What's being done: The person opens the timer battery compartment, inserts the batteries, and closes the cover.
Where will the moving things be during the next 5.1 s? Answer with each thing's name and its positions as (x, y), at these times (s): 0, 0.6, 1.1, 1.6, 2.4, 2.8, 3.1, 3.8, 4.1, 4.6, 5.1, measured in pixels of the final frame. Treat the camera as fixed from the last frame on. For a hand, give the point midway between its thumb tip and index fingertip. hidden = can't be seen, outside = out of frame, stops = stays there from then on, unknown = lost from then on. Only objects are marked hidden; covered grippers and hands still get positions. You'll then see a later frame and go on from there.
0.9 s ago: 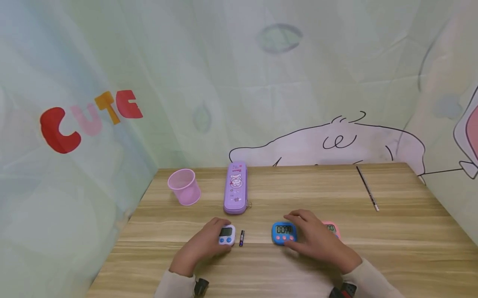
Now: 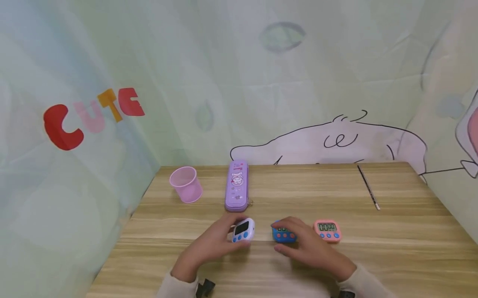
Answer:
white digital timer: (243, 230) (262, 244) (262, 249) (263, 256) (265, 260) (267, 252) (269, 249) (266, 248) stops
left hand: (241, 229) (253, 234) (253, 238) (254, 243) (256, 249) (257, 250) (257, 249) (254, 248) (254, 248) (251, 248) (250, 251)
right hand: (264, 235) (263, 238) (259, 241) (256, 254) (254, 258) (258, 250) (260, 245) stops

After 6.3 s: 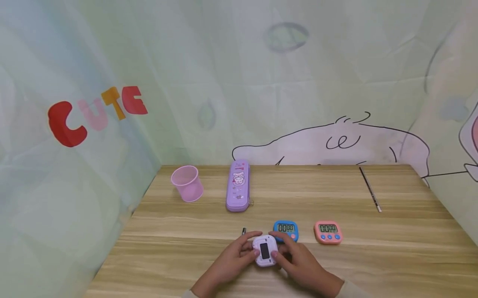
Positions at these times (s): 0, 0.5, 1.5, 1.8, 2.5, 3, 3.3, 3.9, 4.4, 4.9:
white battery cover: (273, 249) (275, 256) (275, 258) (276, 257) (277, 254) (277, 253) (277, 253) (279, 255) (286, 262) (285, 268)
left hand: (252, 239) (255, 246) (254, 250) (254, 250) (253, 246) stops
right hand: (261, 242) (260, 246) (259, 246) (259, 246) (262, 243) (264, 242) (265, 242) (269, 245) (275, 254) (273, 258)

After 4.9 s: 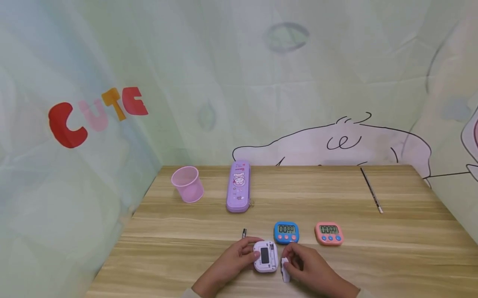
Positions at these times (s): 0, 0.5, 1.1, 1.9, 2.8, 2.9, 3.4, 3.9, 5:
white digital timer: (265, 257) (265, 256) (265, 256) (265, 256) (264, 256) (264, 257) (257, 248) (239, 232) (226, 223)
left hand: (253, 246) (253, 245) (253, 245) (253, 245) (253, 244) (252, 243) (246, 235) (226, 222) (212, 216)
right hand: (273, 260) (273, 260) (272, 259) (273, 260) (272, 259) (272, 260) (270, 263) (260, 256) (234, 238)

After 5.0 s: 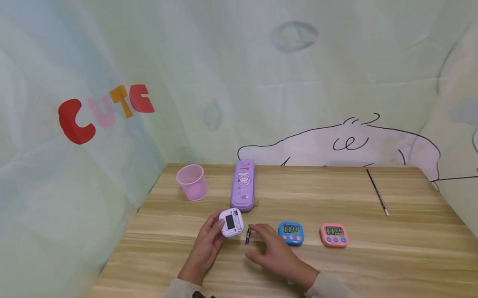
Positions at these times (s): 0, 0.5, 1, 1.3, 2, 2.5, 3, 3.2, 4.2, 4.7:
white digital timer: (231, 222) (230, 222) (231, 222) (232, 223) (235, 225) (237, 229) (246, 235) (246, 237) (251, 243) (252, 243)
small dark battery: (248, 236) (248, 236) (248, 236) (248, 237) (248, 242) (250, 254) (255, 251) (257, 247) (258, 246) (258, 244)
left hand: (217, 214) (216, 214) (217, 214) (218, 215) (220, 216) (223, 219) (231, 224) (233, 226) (238, 231) (238, 231)
right hand: (239, 237) (237, 235) (237, 234) (237, 235) (238, 238) (241, 252) (245, 249) (247, 246) (247, 244) (248, 239)

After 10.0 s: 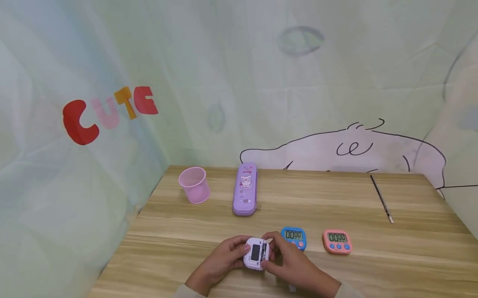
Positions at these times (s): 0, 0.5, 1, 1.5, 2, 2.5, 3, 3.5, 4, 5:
white battery cover: (292, 288) (292, 288) (292, 288) (292, 288) (292, 288) (292, 288) (290, 277) (292, 279) (287, 279) (272, 254)
right hand: (252, 249) (252, 248) (253, 247) (255, 248) (259, 255) (276, 269) (277, 273) (280, 278) (274, 278) (265, 245)

